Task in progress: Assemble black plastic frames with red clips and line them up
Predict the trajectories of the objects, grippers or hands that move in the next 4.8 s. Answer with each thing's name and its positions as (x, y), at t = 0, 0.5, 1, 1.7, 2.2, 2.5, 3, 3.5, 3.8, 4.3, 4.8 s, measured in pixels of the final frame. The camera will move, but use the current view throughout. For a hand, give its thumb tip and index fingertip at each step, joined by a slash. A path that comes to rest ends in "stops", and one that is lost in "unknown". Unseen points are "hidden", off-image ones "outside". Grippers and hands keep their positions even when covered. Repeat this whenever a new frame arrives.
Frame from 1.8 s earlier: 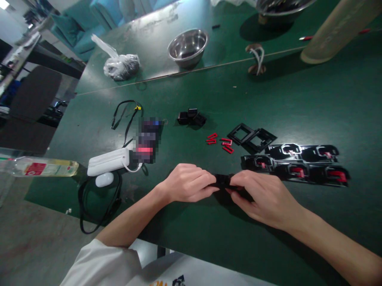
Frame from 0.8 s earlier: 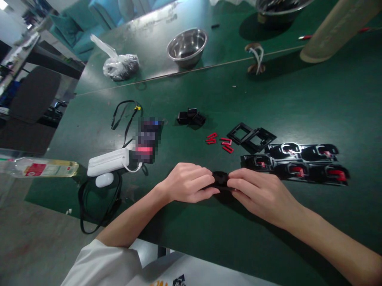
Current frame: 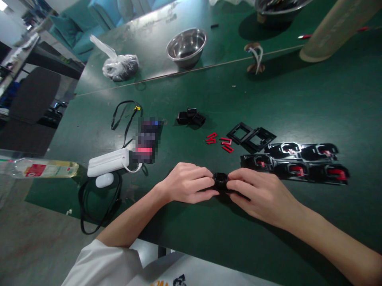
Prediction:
left hand: (219, 192)/(210, 186) (218, 194)/(207, 190) stops
right hand: (231, 187)/(228, 188) (229, 189)/(231, 192) (229, 189)/(231, 192) (229, 189)/(231, 193) (230, 189)/(232, 193) (230, 189)/(232, 193) (229, 190)/(232, 195) (230, 190)/(232, 195) (230, 189)/(232, 195) (230, 190)/(230, 192) (230, 189)/(233, 194)

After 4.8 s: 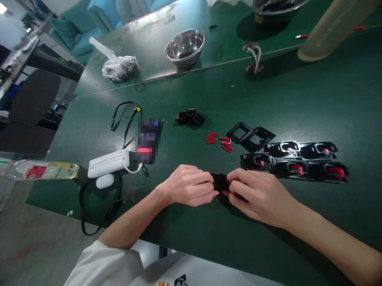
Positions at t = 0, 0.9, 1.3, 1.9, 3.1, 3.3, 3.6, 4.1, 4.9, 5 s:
left hand: (217, 191)/(205, 192) (219, 195)/(205, 194) (219, 193)/(202, 194) (222, 195)/(219, 183) (219, 190)/(213, 177) (207, 165)/(203, 162) (204, 160)/(203, 154) (206, 162)/(205, 148) (209, 165)/(210, 146) (208, 164)/(209, 148)
right hand: (230, 189)/(233, 194) (228, 192)/(233, 197) (229, 191)/(236, 197) (228, 192)/(235, 198) stops

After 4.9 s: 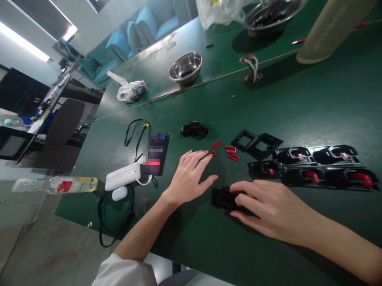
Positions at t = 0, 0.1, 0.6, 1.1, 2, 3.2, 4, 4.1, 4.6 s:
red plastic clip: (212, 153) (212, 155) (210, 167) (210, 166) (210, 169) (210, 170) (216, 174) (217, 176) (227, 189)
left hand: (216, 176)/(214, 156) (214, 174)/(214, 158) (208, 168)/(210, 169) (207, 168)/(210, 168) (207, 170)/(212, 169) (209, 171)/(212, 170) (209, 176)/(216, 174) (209, 177)/(216, 176) (218, 192)/(224, 190)
right hand: (235, 208)/(240, 206) (236, 206)/(239, 205) (235, 204)/(237, 203) (236, 205)/(238, 204) (236, 204)/(238, 204) (235, 205)/(238, 204) (234, 206)/(236, 202) (235, 205)/(235, 201) (239, 200)/(232, 191)

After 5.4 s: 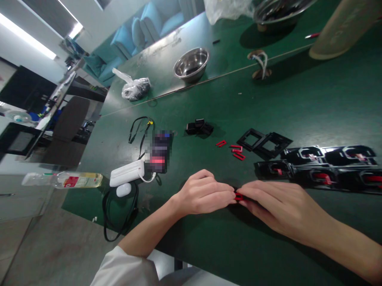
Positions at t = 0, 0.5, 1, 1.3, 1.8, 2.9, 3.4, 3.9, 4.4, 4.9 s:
red plastic clip: (238, 196) (235, 196) (234, 197) (234, 197) (235, 198) (236, 199) (237, 198) (237, 199) (241, 199) (245, 204)
left hand: (234, 202)/(233, 197) (235, 201)/(232, 193) (237, 203)/(231, 194) (236, 203)/(230, 195) (237, 203)/(229, 195) (234, 204)/(230, 195) (231, 198)/(231, 195) (232, 198)/(232, 195) (242, 218)/(232, 193) (236, 209)/(228, 189)
right hand: (244, 198)/(239, 194) (246, 197)/(238, 194) (246, 198)/(239, 194) (246, 198)/(238, 194) (247, 199)/(238, 194) (246, 199)/(239, 194) (245, 201)/(240, 195) (246, 202)/(243, 197) (250, 201)/(245, 200) (254, 206)/(250, 207)

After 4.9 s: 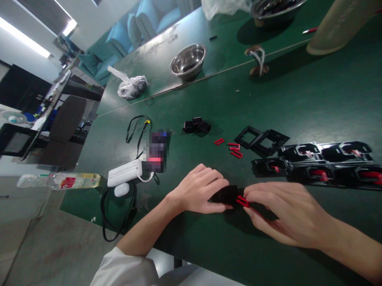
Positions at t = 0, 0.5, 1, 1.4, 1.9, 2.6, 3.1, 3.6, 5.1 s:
red plastic clip: (242, 201) (242, 207) (241, 206) (238, 203) (236, 202) stops
right hand: (251, 203)/(247, 204) (248, 209)/(247, 209) (247, 208)/(247, 209) (245, 205)/(242, 206) (244, 204)/(241, 203) (243, 204)/(240, 201) stops

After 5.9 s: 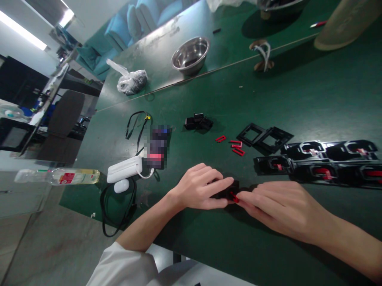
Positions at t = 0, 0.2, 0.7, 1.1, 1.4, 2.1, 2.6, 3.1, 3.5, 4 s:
red plastic clip: (235, 198) (235, 197) (234, 197) (234, 197) (234, 196) (233, 195) (233, 195) (233, 193) (232, 192) (229, 192)
right hand: (245, 199)/(240, 198) (244, 200)/(239, 197) (245, 200)/(238, 197) (245, 199)/(238, 197) (245, 199)/(238, 197) (245, 198)/(236, 195) (245, 197)/(236, 195) (246, 197)/(235, 194) (245, 197)/(234, 189) (242, 197)/(238, 174)

